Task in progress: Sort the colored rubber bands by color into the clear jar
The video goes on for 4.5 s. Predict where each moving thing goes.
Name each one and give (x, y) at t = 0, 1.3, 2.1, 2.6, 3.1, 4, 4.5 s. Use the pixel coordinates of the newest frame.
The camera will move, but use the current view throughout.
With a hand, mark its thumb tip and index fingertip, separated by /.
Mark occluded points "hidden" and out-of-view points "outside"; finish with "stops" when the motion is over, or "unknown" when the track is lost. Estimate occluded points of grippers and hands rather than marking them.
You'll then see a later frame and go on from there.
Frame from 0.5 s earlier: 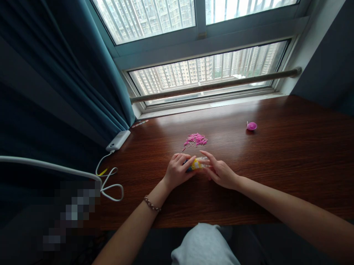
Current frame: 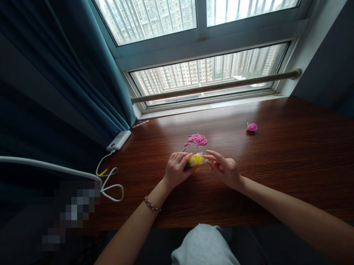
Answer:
clear jar of colored rubber bands: (195, 160) (230, 133) stops
pile of pink rubber bands: (196, 141) (196, 141) (196, 141) (197, 140) (195, 148) (198, 151) (199, 151)
left hand: (195, 167)/(193, 156) (191, 163)/(193, 158) (187, 156)/(186, 148) (194, 146)/(195, 142) (186, 141)/(190, 141) (183, 137)/(190, 141) (193, 143)/(195, 138)
right hand: (211, 165)/(208, 152) (226, 139)/(231, 133) (219, 148)/(218, 138) (200, 150)/(197, 147) (201, 146)/(198, 144) (206, 138)/(202, 140) (207, 138)/(203, 144)

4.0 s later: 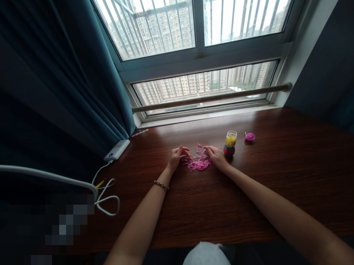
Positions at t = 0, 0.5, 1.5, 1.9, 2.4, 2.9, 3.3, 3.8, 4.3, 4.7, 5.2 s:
pile of pink rubber bands: (198, 161) (199, 161) (197, 164) (196, 164) (197, 163) (197, 165) (201, 170) (203, 170) stops
left hand: (183, 147)/(190, 151) (193, 152)/(195, 148) (195, 154)/(199, 149) (195, 152)/(195, 144) (188, 149)/(196, 151) (188, 151)/(188, 152) (194, 153)/(195, 156) (199, 165)/(199, 158) (190, 160)/(189, 160) (195, 160)/(194, 163) (197, 166)/(195, 163)
right hand: (206, 148)/(202, 149) (207, 148)/(203, 154) (198, 154)/(197, 149) (198, 158)/(196, 151) (202, 152)/(199, 149) (203, 153)/(199, 158) (203, 151)/(201, 157) (200, 163)/(198, 158) (199, 163)/(199, 162) (199, 162)/(198, 164) (202, 156)/(204, 164)

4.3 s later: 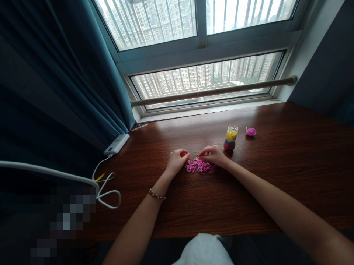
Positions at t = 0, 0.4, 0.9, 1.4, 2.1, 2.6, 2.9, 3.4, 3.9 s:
left hand: (190, 155)/(189, 155) (195, 155)/(194, 157) (197, 160)/(195, 158) (195, 159)/(195, 157) (193, 154)/(193, 159) stops
right hand: (199, 158)/(199, 157) (198, 156)/(198, 159) (202, 150)/(203, 158) (205, 144)/(206, 152) (201, 150)/(199, 153) (200, 153)/(198, 159) (201, 152)/(198, 158) (200, 152)/(195, 151) (202, 147)/(199, 153)

